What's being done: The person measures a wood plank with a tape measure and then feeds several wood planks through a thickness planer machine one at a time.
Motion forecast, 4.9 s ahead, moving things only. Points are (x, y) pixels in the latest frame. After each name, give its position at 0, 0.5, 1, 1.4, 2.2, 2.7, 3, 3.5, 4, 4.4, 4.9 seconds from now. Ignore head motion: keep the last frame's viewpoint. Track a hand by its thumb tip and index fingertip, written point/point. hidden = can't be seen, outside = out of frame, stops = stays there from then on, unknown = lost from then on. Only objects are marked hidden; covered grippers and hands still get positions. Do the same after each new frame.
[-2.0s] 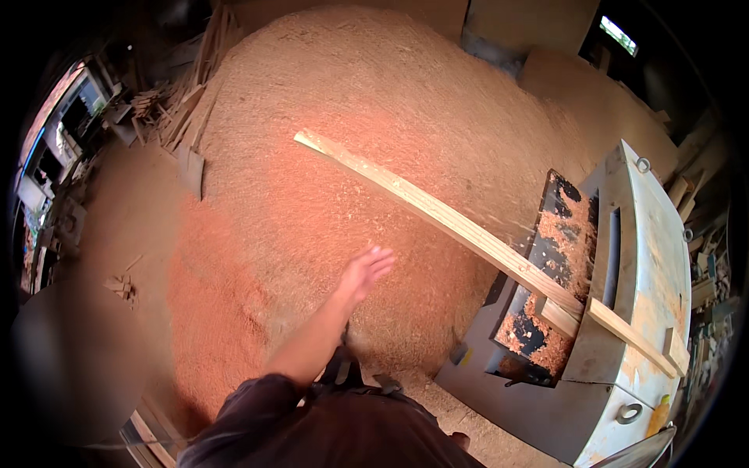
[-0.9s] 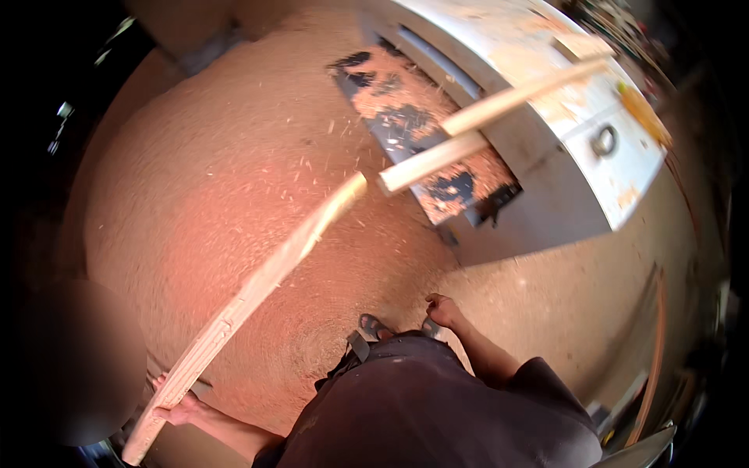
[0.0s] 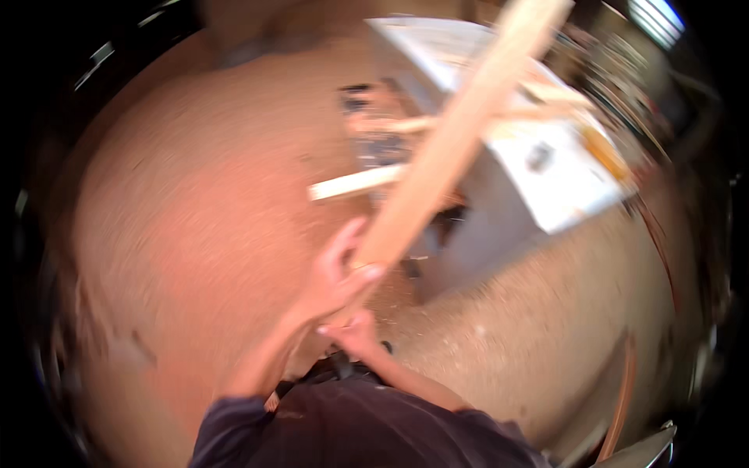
long pale wood plank: (415, 193) (501, 208) (502, 123) (499, 108) (396, 109) stops
long pale wood plank: (357, 183) (357, 183) (357, 183) (357, 183) (357, 183) (330, 199) (323, 200) (309, 200) (307, 200) (302, 200) (298, 201)
left hand: (379, 275)/(364, 229) (267, 367)/(253, 338) (312, 285)/(293, 252) (345, 188)/(329, 168) (288, 227)/(296, 230) (277, 209)/(290, 207) (270, 208)/(282, 206) (279, 228)/(284, 225) (281, 224)/(272, 198) (268, 229)/(258, 211) (290, 225)/(275, 203)
right hand: (324, 328)/(331, 320) (446, 252)/(451, 245) (450, 149)/(447, 136) (394, 227)/(376, 203) (404, 395)/(408, 389) (371, 426)/(379, 421) (374, 451)/(381, 448) (379, 436)/(387, 433) (379, 444)/(385, 440) (379, 437)/(387, 434) (383, 444)/(389, 440)

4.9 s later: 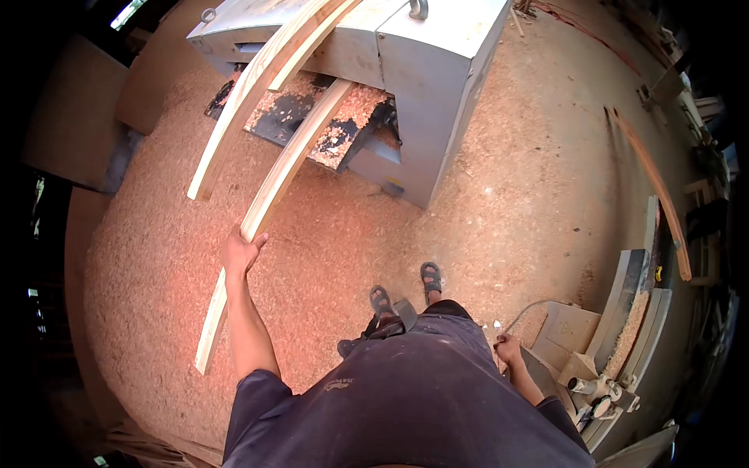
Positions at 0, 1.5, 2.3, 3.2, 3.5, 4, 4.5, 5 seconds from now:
long pale wood plank: (258, 213) (255, 229) (286, 266) (249, 251) (241, 262) (220, 308) (437, 199) (523, 139)
left hand: (268, 237)/(243, 232) (259, 265)/(240, 263) (293, 320)/(268, 319) (265, 352)/(249, 350) (314, 376)/(302, 379) (318, 385)/(305, 384) (378, 343)/(362, 332) (445, 264)/(439, 240)
right hand: (495, 345)/(497, 339) (486, 320)/(487, 313) (357, 234)/(360, 203) (258, 231)/(274, 190) (253, 282)/(254, 259) (240, 338)/(230, 323) (448, 236)/(442, 207) (542, 149)/(533, 136)

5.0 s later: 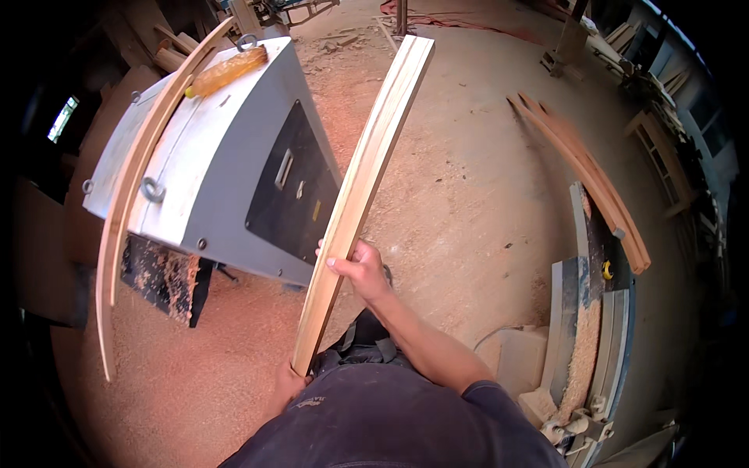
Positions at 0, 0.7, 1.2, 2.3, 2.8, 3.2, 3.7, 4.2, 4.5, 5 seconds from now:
long pale wood plank: (343, 234) (376, 97) (340, 56) (226, 87) (226, 94) (255, 28) (272, 21) (290, 52) (277, 44) (287, 45)
black planer handwheel: hidden hidden (189, 101) (189, 101) (189, 101) (194, 120) (191, 117) (191, 104) stops
left hand: (310, 377)/(300, 356) (355, 184)/(354, 201) (371, 104)/(370, 124) (297, 56)/(301, 63) (276, 48)/(283, 53) (257, 46)/(266, 49) (248, 44)/(255, 46) (273, 30)/(277, 33) (279, 29)/(282, 31) (305, 15)/(305, 14)
right hand: (332, 263)/(328, 244) (371, 77)/(374, 83) (342, 42)/(340, 47) (334, 72)/(335, 72) (205, 105)/(200, 110) (194, 138)/(192, 142) (189, 137)/(187, 139) (211, 104)/(202, 107) (278, 34)/(281, 43) (280, 51)/(282, 56)

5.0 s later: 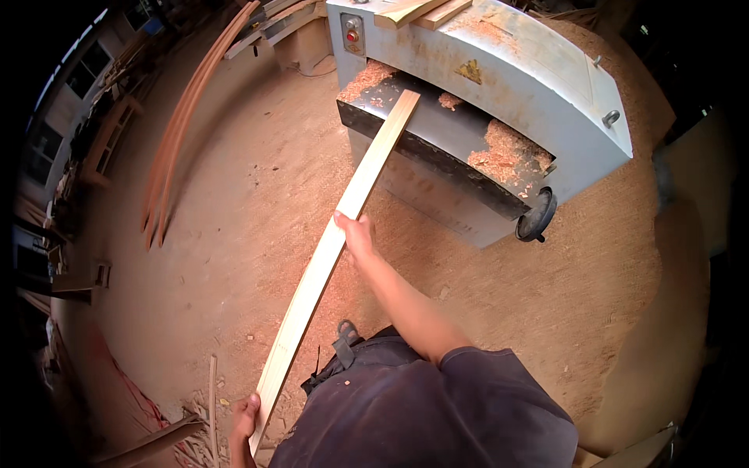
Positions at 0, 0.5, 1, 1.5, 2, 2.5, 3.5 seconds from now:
long pale wood plank: (322, 263) (330, 236) (304, 266) (285, 240) (317, 249) (312, 245) (326, 225)
left hand: (256, 397)/(259, 414) (292, 297)/(293, 319) (301, 294)/(280, 284) (232, 361)/(217, 364) (275, 369)/(257, 377) (276, 349)/(256, 358) (293, 324)/(271, 335)
right hand: (338, 215)/(341, 219) (342, 198)/(343, 202) (331, 194)/(335, 197) (318, 175)/(324, 174) (351, 173)/(351, 176) (325, 203)/(327, 204) (345, 175)/(346, 176)

